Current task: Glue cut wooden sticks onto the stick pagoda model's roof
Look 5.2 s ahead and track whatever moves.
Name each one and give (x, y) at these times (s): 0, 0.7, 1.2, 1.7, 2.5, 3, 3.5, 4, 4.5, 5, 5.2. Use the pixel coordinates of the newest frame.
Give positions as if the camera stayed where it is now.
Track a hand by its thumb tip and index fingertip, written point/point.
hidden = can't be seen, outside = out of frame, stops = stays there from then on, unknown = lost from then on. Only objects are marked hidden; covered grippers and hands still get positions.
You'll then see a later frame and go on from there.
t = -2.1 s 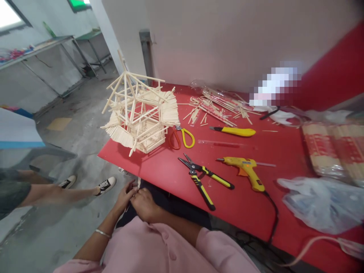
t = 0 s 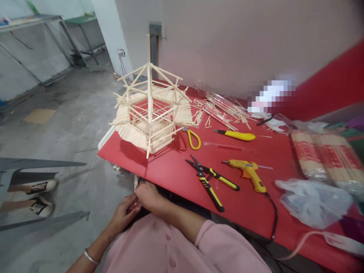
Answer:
left hand: (140, 206)/(142, 196) (138, 203)/(140, 198) (138, 195)/(136, 196) unknown
right hand: (133, 197)/(135, 191) (138, 195)/(137, 193) (137, 198)/(136, 194) (134, 195)/(134, 194) (141, 198)/(141, 198) (136, 201)/(136, 198) (139, 206)/(139, 205) (139, 215)/(140, 221) (139, 218)/(140, 224) (138, 218)/(135, 221) (138, 217)/(135, 220)

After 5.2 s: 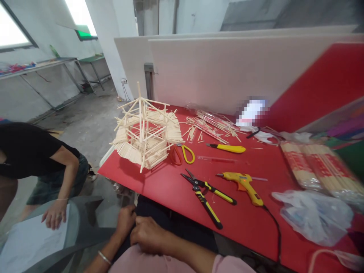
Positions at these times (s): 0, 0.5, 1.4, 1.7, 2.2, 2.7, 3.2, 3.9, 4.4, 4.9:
scissors with red and yellow handles: (182, 151) (182, 151) (182, 151) (182, 151) (182, 151) (182, 151) (182, 151) (182, 147) (191, 143) (191, 143)
left hand: (132, 212)/(135, 217) (129, 215)/(138, 209) (143, 170)/(143, 175) (147, 171)/(146, 173) (147, 170)/(149, 170) (152, 174)/(151, 171) (152, 172)/(148, 176) (150, 169)/(149, 172) (150, 168)/(148, 172) (149, 167)/(149, 163)
right hand: (137, 241)/(133, 244) (145, 239)/(138, 239) (227, 176)/(211, 195) (171, 167)/(170, 167) (157, 175)/(161, 172) (162, 172)/(165, 166) (177, 177)/(173, 169) (185, 155)/(184, 151) (206, 187)/(210, 176) (249, 186)/(252, 182)

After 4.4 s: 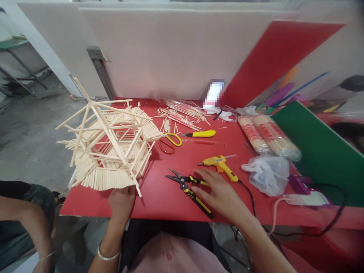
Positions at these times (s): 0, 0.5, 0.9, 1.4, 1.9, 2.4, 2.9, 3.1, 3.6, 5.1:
wooden stick pagoda model: (111, 148) (108, 144) (107, 144) (107, 145) (121, 145) (122, 143) (124, 142) (123, 142) (125, 140) (121, 130)
yellow hot glue gun: (219, 163) (217, 162) (227, 152) (229, 154) stops
black and yellow pliers: (188, 184) (188, 184) (188, 184) (191, 183) (216, 173) stops
left hand: (131, 181)/(131, 184) (130, 180)/(129, 175) (130, 179)/(128, 173) (134, 179)/(130, 174) (158, 178)/(155, 169) (145, 190)/(149, 183) (127, 184)/(127, 189) (127, 182)/(129, 191) (132, 180)/(132, 187) (124, 179)/(121, 174)
right hand: (193, 184)/(194, 169) (226, 168)/(227, 162) (231, 160)/(232, 153) (198, 193)/(202, 177) (196, 190)/(196, 180) (161, 181)/(157, 181) (180, 181)/(186, 165) (177, 184)/(181, 167) (165, 174)/(162, 169) (156, 156)/(159, 155)

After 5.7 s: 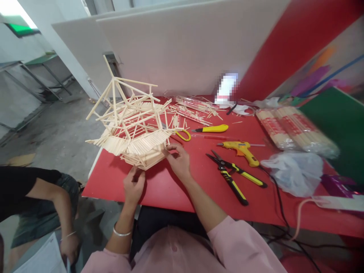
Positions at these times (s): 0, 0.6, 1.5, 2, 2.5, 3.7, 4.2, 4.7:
left hand: (142, 172)/(141, 167) (117, 163)/(113, 155) (142, 196)/(146, 196) (122, 165)/(130, 166) unknown
right hand: (164, 149)/(166, 149) (164, 150)/(164, 152) (165, 151)/(166, 153) (165, 151)/(165, 153) (164, 152)/(165, 154) (166, 152)/(164, 149) (162, 153)/(161, 152) (149, 164)/(148, 167)

